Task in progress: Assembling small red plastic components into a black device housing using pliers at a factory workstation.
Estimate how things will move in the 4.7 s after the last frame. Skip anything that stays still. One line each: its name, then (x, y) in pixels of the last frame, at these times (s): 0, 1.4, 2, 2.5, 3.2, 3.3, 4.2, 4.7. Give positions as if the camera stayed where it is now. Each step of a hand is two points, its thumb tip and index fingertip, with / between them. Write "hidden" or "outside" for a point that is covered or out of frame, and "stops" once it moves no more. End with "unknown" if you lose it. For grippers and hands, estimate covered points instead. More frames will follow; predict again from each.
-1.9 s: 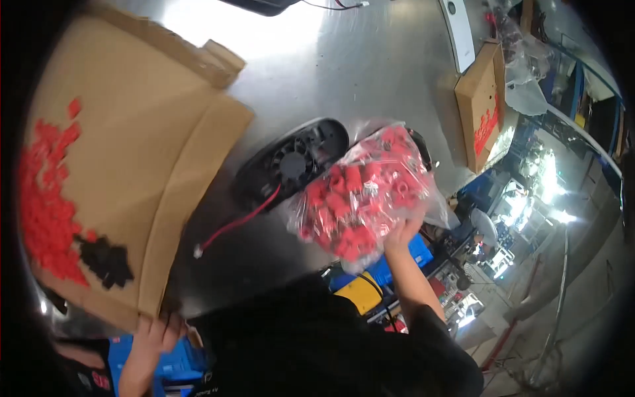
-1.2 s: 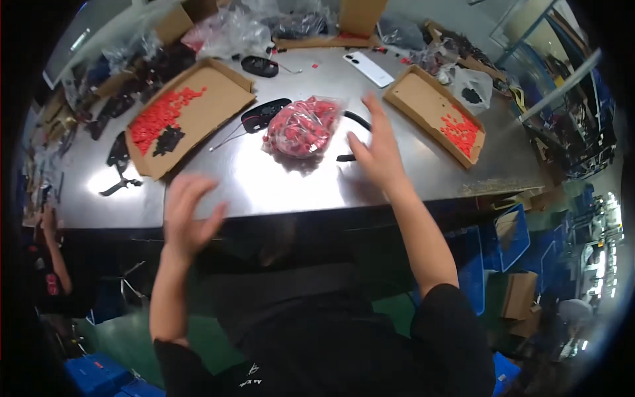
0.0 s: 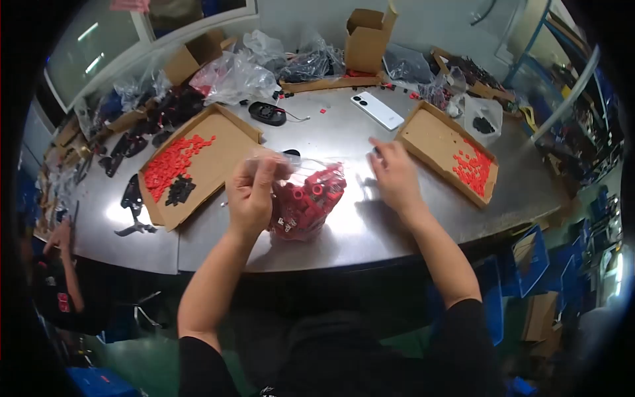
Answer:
clear plastic bag of red components: (306, 198) (302, 206) (298, 209) (322, 238) (339, 228) (340, 229) (328, 225) (334, 227)
black-handled cutting pliers: (377, 156) (298, 153) (319, 215) (360, 215) (436, 193) (432, 191) (418, 193) (491, 172)
left hand: (265, 158)/(277, 161) (280, 171)/(274, 167) (271, 160)/(275, 159) (334, 209)/(337, 187) (359, 191)/(339, 180) (358, 193)/(338, 182) (359, 191)/(331, 182) (344, 196)/(322, 190)
right hand: (373, 158)/(376, 139) (366, 53)/(296, 81) (294, 221)/(311, 190) (341, 213)/(351, 200) (512, 202)/(484, 150) (512, 204)/(482, 150) (490, 189)/(456, 158) (542, 173)/(518, 164)

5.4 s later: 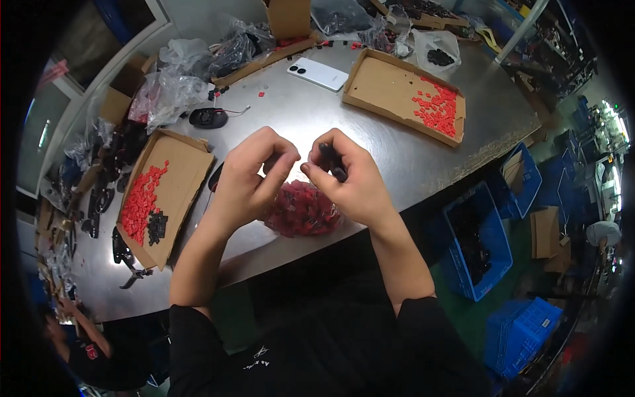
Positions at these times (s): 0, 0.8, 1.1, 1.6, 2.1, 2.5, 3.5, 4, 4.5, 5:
clear plastic bag of red components: (303, 208) (279, 218) (284, 213) (288, 235) (292, 232) (296, 242) (284, 214) (279, 214) (257, 194) (251, 198)
black-handled cutting pliers: (332, 163) (317, 226) (321, 213) (316, 231) (300, 195) (299, 196) (285, 171) (299, 180) (326, 142) (322, 130)
left hand: (290, 158)/(287, 157) (221, 96)/(221, 102) (241, 115)/(251, 111) (294, 214)/(288, 220) (287, 203)/(295, 218) (299, 224)/(289, 230) (269, 200)/(257, 199) (259, 218)/(242, 219) (263, 181)/(239, 183) (230, 170)/(224, 173)
right hand: (306, 174)/(314, 159) (303, 209)/(307, 213) (304, 208)/(309, 204) (299, 228)/(306, 223) (294, 215)/(295, 205) (308, 218)/(310, 189) (297, 179)/(293, 159) (306, 185)/(293, 169) (319, 150)/(315, 106) (245, 177)/(243, 162)

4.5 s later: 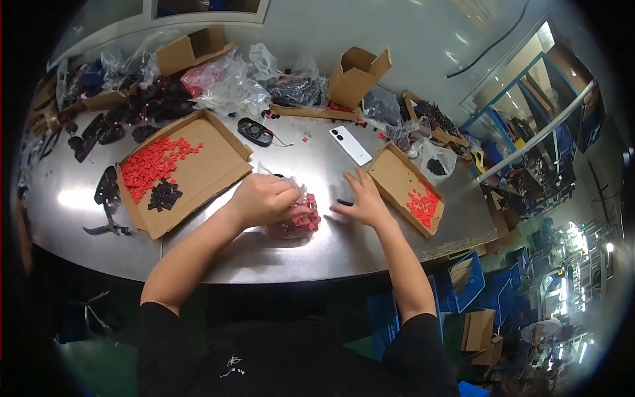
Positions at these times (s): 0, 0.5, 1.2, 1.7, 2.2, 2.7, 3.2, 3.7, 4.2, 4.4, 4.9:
clear plastic bag of red components: (296, 216) (282, 218) (271, 215) (272, 230) (261, 222) (292, 235) (287, 223) (291, 227) (296, 238) (298, 232) (298, 229)
handful of red components: hidden hidden hidden hidden hidden hidden hidden hidden (306, 203) (324, 183) (203, 133)
left hand: (304, 209)/(286, 202) (283, 188)/(268, 187) (271, 246)/(265, 240) (254, 268)/(242, 259) (250, 209)/(245, 192) (291, 251)/(280, 212) (290, 244)/(280, 204) (287, 241)/(275, 212) (286, 250)/(279, 222) (288, 247)/(279, 217) (293, 243)/(284, 210)
right hand: (334, 205)/(346, 171) (283, 199)/(286, 187) (268, 253)/(283, 234) (279, 262)/(303, 247) (275, 210)/(295, 215) (301, 223)/(286, 214) (305, 236)/(285, 196) (299, 220)/(297, 200) (308, 203)/(310, 205) (334, 161)/(323, 179) (207, 116)/(210, 126)

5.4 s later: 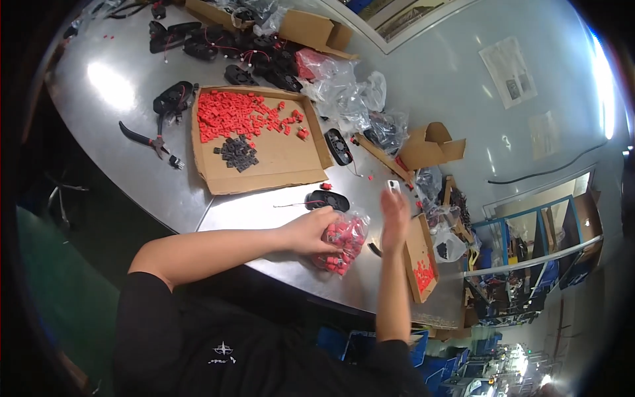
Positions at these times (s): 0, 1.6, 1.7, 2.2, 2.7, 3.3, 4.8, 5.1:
clear plastic bag of red components: (342, 242) (324, 151) (325, 141) (310, 162) (360, 150) (375, 152) (378, 158) (378, 158)
blue crate of black housings: (347, 345) hidden hidden hidden hidden hidden (370, 364) (357, 364)
left hand: (335, 253)/(337, 225) (314, 134)/(306, 127) (308, 153)/(301, 140) (300, 186)/(288, 176) (329, 206)/(316, 185) (307, 133)/(292, 130) (328, 307)/(360, 294) (325, 290)/(365, 283)
right hand: (392, 201)/(384, 185) (324, 126)/(314, 122) (319, 136)/(315, 117) (330, 159)/(334, 133) (404, 135)/(398, 124) (378, 154)/(387, 146) (324, 350)/(333, 352) (328, 363)/(338, 365)

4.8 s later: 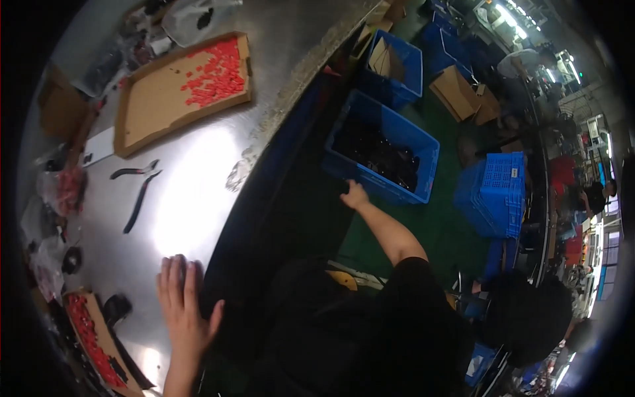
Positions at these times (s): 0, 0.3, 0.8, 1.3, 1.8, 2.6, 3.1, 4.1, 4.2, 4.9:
blue crate of black housings: (382, 149) (382, 147) (386, 163) (339, 206) stops
bunch of black housings with wires: hidden hidden hidden hidden hidden hidden hidden (366, 159) (344, 146) (67, 206)
left hand: (210, 300)/(186, 260) (195, 285)/(176, 236) (226, 294)/(202, 240) (204, 287)/(182, 233) (208, 284)/(175, 237) (204, 296)/(163, 259) (219, 291)/(186, 238) (228, 270)/(189, 231) (228, 267)/(190, 229) (215, 265)/(193, 244)
right hand: (342, 195)/(350, 180) (370, 178)/(378, 165) (351, 196)/(356, 193) (323, 205)/(330, 195) (317, 211)/(332, 198) (299, 230)/(298, 209) (307, 226)/(311, 207) (376, 161)/(341, 144) (364, 139)/(306, 125) (61, 233)/(40, 194)

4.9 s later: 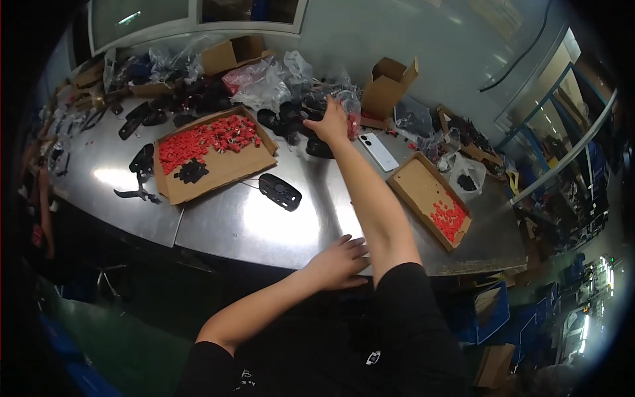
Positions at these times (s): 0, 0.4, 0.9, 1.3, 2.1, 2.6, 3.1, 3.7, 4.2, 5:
black housing with fan and red wire: (280, 192) (274, 197) (287, 205) (287, 205) (287, 205) (287, 205) (287, 205) (287, 205) (287, 205) hidden
bunch of black housings with wires: (306, 117) (304, 134) (304, 134) (304, 134) (304, 134) (304, 134) (304, 134) (304, 134) (304, 134) hidden
bunch of black housings with wires: hidden hidden hidden hidden (332, 322) (328, 315) (320, 334) (408, 326) (371, 147) (385, 171)
left hand: (359, 280)/(366, 260) (272, 191)/(268, 172) (318, 232)/(315, 203) (371, 278)/(378, 234) (374, 277)/(379, 235) (376, 280)/(377, 235) (367, 285)/(372, 237) (377, 285)/(387, 245) (378, 279)/(381, 251) (377, 216)/(395, 192)
right hand: (306, 123)/(331, 95) (385, 308)/(367, 299) (371, 364)/(371, 369) (365, 343)/(368, 353) (327, 332)/(336, 324) (322, 318)/(327, 311) (318, 313)/(330, 310) (425, 329)/(410, 317) (375, 117)/(359, 129) (393, 322)/(381, 319)

